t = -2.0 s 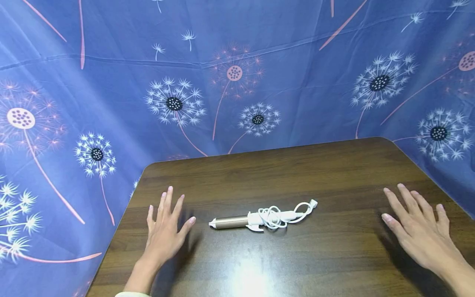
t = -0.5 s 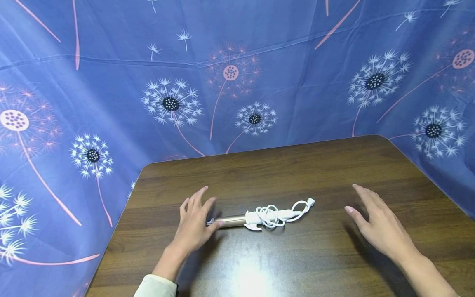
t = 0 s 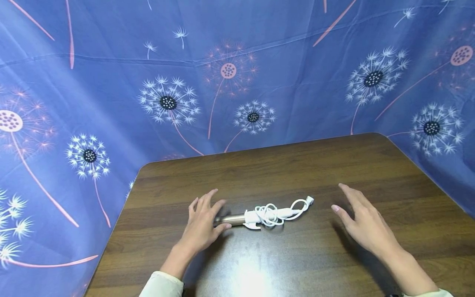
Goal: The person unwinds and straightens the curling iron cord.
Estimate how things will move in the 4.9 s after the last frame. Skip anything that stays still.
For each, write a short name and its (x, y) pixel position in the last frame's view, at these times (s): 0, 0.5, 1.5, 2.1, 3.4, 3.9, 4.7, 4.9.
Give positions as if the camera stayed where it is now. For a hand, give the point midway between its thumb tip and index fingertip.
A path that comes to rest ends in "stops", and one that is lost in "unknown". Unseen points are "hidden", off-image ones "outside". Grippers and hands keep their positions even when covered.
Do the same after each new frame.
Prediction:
left hand: (232, 216) (239, 220) (241, 222) (240, 222) (244, 218) (246, 216) (249, 218) (249, 219)
right hand: (343, 196) (336, 197) (328, 197) (325, 198) (320, 194) (320, 191) (325, 190) (325, 190)

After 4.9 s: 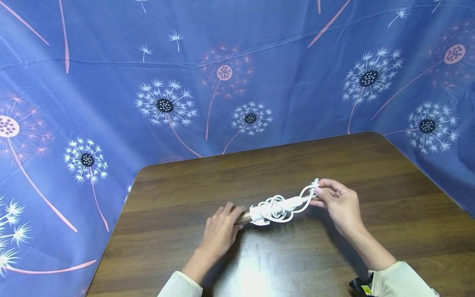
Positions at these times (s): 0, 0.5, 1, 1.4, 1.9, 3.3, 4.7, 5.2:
white curling iron with cord: (260, 212) (258, 213) (261, 210) (259, 207) (259, 207) (260, 206) (260, 203) (261, 201)
left hand: (248, 220) (245, 221) (248, 218) (247, 215) (247, 215) (247, 214) stops
right hand: (324, 190) (321, 190) (325, 187) (321, 185) (322, 183) (321, 185) (310, 185) (314, 182)

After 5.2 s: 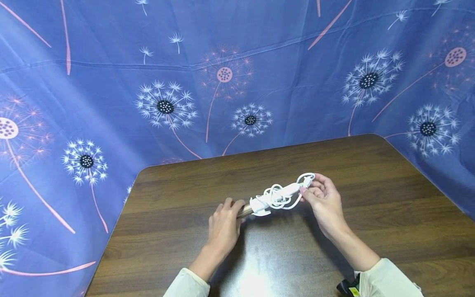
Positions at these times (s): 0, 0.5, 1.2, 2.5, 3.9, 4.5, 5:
white curling iron with cord: (260, 203) (261, 201) (258, 195) (257, 206) (245, 206) (238, 208) (233, 206)
left hand: (249, 213) (250, 212) (247, 209) (243, 215) (231, 214) (218, 215) (216, 212)
right hand: (315, 184) (316, 184) (310, 187) (343, 170) (368, 166) (389, 159) (386, 166)

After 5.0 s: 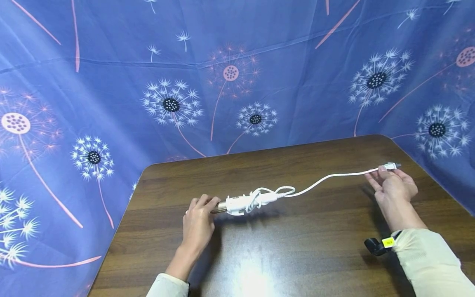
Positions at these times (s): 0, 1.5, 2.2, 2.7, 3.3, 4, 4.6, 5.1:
white curling iron with cord: (237, 205) (244, 201) (246, 200) (247, 200) (249, 201) (249, 199) (247, 202) (240, 200)
left hand: (220, 210) (228, 207) (228, 206) (230, 207) (232, 207) (233, 205) (230, 208) (226, 210)
right hand: (393, 167) (358, 186) (365, 177) (331, 177) (302, 191) (289, 203) (293, 195) (304, 180)

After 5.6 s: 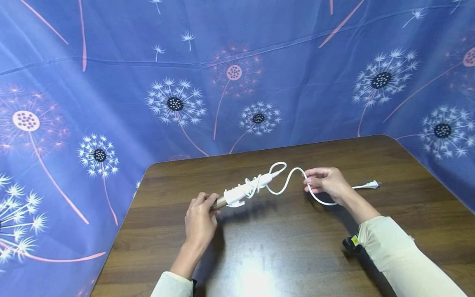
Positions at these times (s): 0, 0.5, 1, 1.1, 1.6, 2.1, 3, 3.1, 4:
white curling iron with cord: (236, 194) (235, 201) (230, 202) (230, 201) (222, 197) (220, 198) (221, 194) (222, 194) (227, 193)
left hand: (223, 206) (219, 206) (209, 208) (209, 208) (203, 209) (202, 211) (204, 206) (205, 206) (210, 205)
right hand: (311, 179) (316, 175) (326, 164) (328, 163) (333, 162) (339, 159) (332, 165) (333, 164) (301, 165)

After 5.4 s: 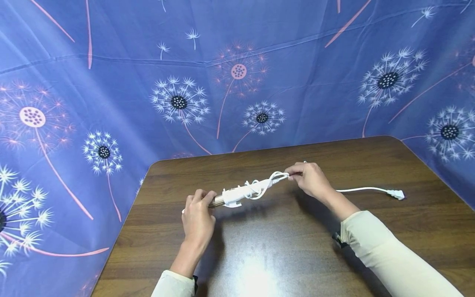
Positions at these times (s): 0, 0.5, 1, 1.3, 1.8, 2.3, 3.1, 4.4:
white curling iron with cord: (234, 195) (232, 193) (229, 190) (230, 191) (230, 197) (227, 193) (224, 188) (228, 187)
right hand: (293, 177) (304, 165) (316, 161) (319, 160) (324, 155) (332, 152) (332, 159) (296, 169)

